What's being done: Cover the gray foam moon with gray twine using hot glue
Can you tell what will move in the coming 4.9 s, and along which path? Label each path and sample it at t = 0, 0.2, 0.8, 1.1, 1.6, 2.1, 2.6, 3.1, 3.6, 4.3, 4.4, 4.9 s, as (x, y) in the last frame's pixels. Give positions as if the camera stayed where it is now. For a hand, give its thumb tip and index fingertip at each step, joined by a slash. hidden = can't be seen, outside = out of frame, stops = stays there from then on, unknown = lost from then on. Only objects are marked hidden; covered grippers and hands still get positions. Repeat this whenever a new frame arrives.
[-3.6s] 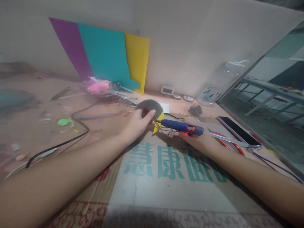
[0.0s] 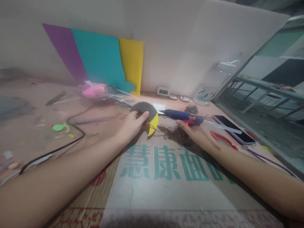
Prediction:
gray and yellow crescent moon: (151, 111) (151, 112) (152, 114) (151, 112) (152, 113) (151, 112) (149, 110) (151, 111) (152, 113) (156, 119) (157, 118) (160, 113)
blue hot glue gun: (184, 117) (188, 106) (171, 92) (164, 94) (169, 98) (171, 98) stops
loose gray twine: (180, 136) (180, 136) (180, 136) (180, 136) (180, 136) (180, 136) (188, 121) (160, 131) (160, 123) (163, 125) (163, 124) (167, 120)
left hand: (151, 112)/(148, 118) (150, 112)/(147, 119) (151, 113)/(148, 119) (151, 113)/(148, 119) (151, 113)/(148, 119) (151, 112)/(147, 119) (148, 108)/(145, 117) (151, 112)/(147, 119) (152, 113)/(148, 120) (157, 119)/(153, 125) (157, 118)/(153, 124) (160, 127)/(161, 125)
right hand: (176, 120)/(177, 120) (182, 111)/(181, 115) (167, 97)/(164, 102) (160, 97)/(159, 99) (168, 101)/(170, 104) (175, 107)/(177, 103) (158, 131)/(157, 135) (161, 122)/(158, 113) (162, 123)/(163, 126) (162, 123)/(162, 125) (162, 122)/(162, 125) (167, 117)/(167, 121)

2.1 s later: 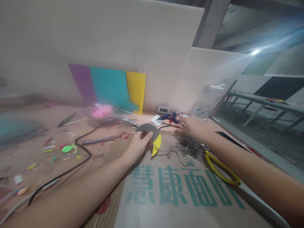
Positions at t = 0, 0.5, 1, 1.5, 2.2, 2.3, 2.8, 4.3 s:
gray and yellow crescent moon: (154, 132) (152, 130) (154, 131) (155, 133) (159, 138) (159, 138) (162, 133) (161, 133)
loose gray twine: (187, 147) (188, 142) (164, 151) (163, 144) (166, 145) (166, 144) (170, 141) (168, 142)
left hand: (154, 132)/(150, 138) (152, 129)/(148, 137) (154, 132)/(150, 138) (154, 133)/(151, 140) (159, 139)/(156, 144) (160, 138)/(156, 144) (163, 147)/(164, 144) (160, 140)/(161, 143)
right hand: (175, 125)/(177, 122) (161, 151)/(160, 155) (164, 142)/(160, 133) (164, 142)/(165, 146) (164, 142)/(164, 144) (165, 142)/(165, 144) (168, 137)/(169, 141) (166, 140)/(165, 141)

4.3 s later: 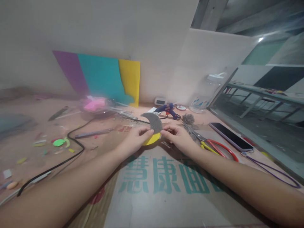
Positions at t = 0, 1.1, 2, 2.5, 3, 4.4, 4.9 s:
left hand: (155, 131)/(156, 135) (153, 128)/(147, 136) (157, 134)/(154, 137) (156, 132)/(154, 136) (152, 126)/(148, 137) (154, 129)/(147, 136) (155, 131)/(149, 137)

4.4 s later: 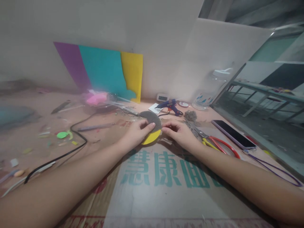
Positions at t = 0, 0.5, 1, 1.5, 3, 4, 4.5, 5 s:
gray and yellow crescent moon: (156, 123) (156, 124) (159, 121) (156, 118) (155, 124) (149, 117) stops
blue hot glue gun: (171, 105) (171, 105) (171, 105) (171, 105) (170, 105) (184, 122) (180, 127) (180, 129)
loose gray twine: (162, 130) (163, 132) (161, 135) (162, 131) (176, 141) stops
left hand: (156, 124)/(149, 131) (157, 126)/(151, 132) (161, 129)/(161, 128) (154, 125)/(154, 126) (154, 124)/(149, 129) (151, 120)/(148, 123) stops
right hand: (161, 128)/(162, 130) (162, 130)/(161, 132) (160, 133)/(160, 135) (162, 128)/(162, 129) (170, 112)/(172, 109) (176, 127)/(175, 129) (173, 133)/(175, 132) (173, 133)/(176, 134)

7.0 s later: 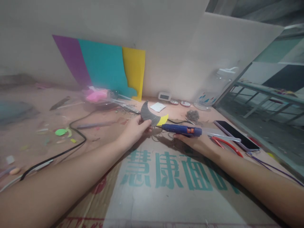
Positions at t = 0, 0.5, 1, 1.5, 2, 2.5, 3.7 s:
right hand: (173, 134)/(176, 132) (173, 133)/(176, 131) (174, 131)/(172, 124) (176, 129)/(176, 126) (176, 130)/(175, 124) (176, 130)/(173, 121) (176, 129)/(175, 125)

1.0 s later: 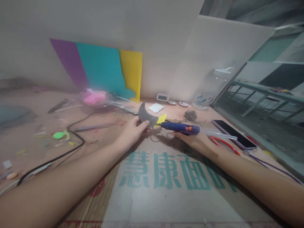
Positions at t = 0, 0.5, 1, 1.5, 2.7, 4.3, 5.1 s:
blue hot glue gun: (180, 128) (182, 125) (181, 125) (181, 126) (181, 125) hidden (186, 96)

